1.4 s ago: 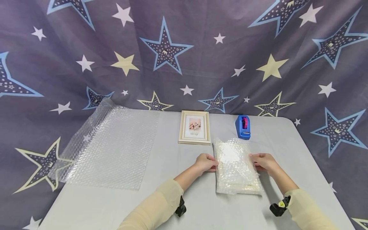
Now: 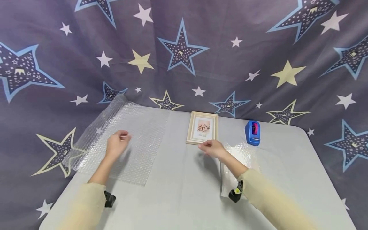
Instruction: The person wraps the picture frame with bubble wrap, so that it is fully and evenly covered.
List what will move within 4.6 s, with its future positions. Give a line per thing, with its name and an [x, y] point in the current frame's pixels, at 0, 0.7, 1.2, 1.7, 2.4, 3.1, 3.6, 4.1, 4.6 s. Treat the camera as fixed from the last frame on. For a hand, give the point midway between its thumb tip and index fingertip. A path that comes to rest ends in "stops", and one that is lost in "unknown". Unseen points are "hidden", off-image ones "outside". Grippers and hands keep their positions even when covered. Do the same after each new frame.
clear bubble wrap sheet: [120, 142] [122, 142] [123, 141] [124, 144] [133, 140] [139, 133] [141, 135] [139, 135] [141, 138]
left hand: [126, 134] [83, 131] [84, 136] [86, 136] [92, 126] [100, 119] [104, 120] [104, 118] [108, 118]
right hand: [197, 146] [164, 144] [154, 142] [155, 143] [164, 157] [165, 154] [165, 153] [164, 153] [170, 153]

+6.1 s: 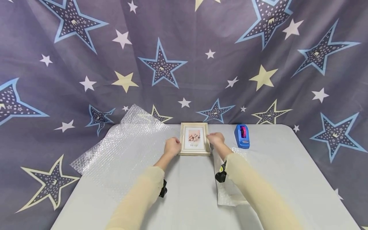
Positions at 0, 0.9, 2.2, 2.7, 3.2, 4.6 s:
clear bubble wrap sheet: [129, 152] [129, 152] [129, 152] [129, 152] [129, 152] [167, 151]
cream wooden picture frame: [194, 139] [195, 136] [178, 140] [157, 144] [141, 150] [177, 154]
left hand: [176, 144] [177, 141] [159, 144] [137, 149] [122, 156] [158, 158]
right hand: [203, 135] [207, 140] [189, 140] [168, 143] [152, 149] [188, 154]

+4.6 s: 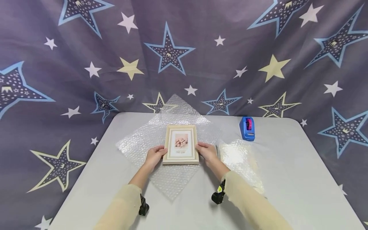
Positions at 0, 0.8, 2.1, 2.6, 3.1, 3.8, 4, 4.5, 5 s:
cream wooden picture frame: [181, 144] [179, 145] [172, 141] stops
left hand: [162, 147] [160, 148] [153, 145] stops
right hand: [192, 145] [190, 145] [182, 144] stops

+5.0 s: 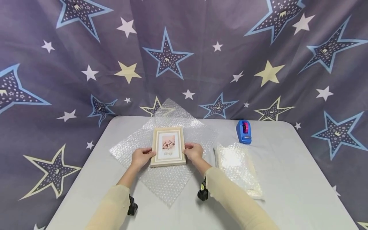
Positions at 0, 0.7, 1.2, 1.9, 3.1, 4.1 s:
clear bubble wrap sheet: [166, 146] [166, 146] [166, 146] [166, 146] [167, 138] [167, 138]
left hand: [150, 150] [147, 147] [144, 164] [143, 174] [143, 155] [144, 155]
right hand: [180, 148] [181, 150] [184, 169] [184, 172] [184, 154] [183, 152]

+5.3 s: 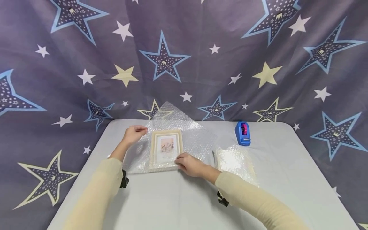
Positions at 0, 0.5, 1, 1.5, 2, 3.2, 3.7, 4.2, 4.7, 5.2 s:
clear bubble wrap sheet: [165, 142] [166, 142] [166, 142] [166, 143] [165, 143] [165, 150] stops
left hand: [144, 130] [148, 116] [148, 117] [158, 122] [166, 115] [166, 152] [166, 156] stops
right hand: [173, 164] [174, 164] [175, 164] [174, 165] [174, 166] [173, 166] [172, 166] [173, 164] [188, 142] [200, 147]

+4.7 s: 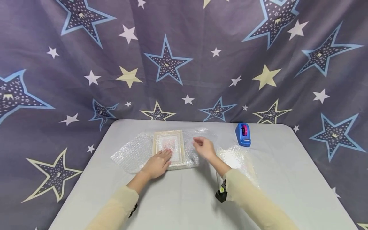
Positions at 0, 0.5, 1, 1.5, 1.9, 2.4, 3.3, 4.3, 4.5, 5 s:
clear bubble wrap sheet: [167, 149] [167, 149] [166, 149] [163, 149] [157, 149] stops
right hand: [189, 141] [201, 147] [195, 149] [188, 145] [173, 149] [168, 155] [169, 157] [170, 157] [170, 157] [176, 151]

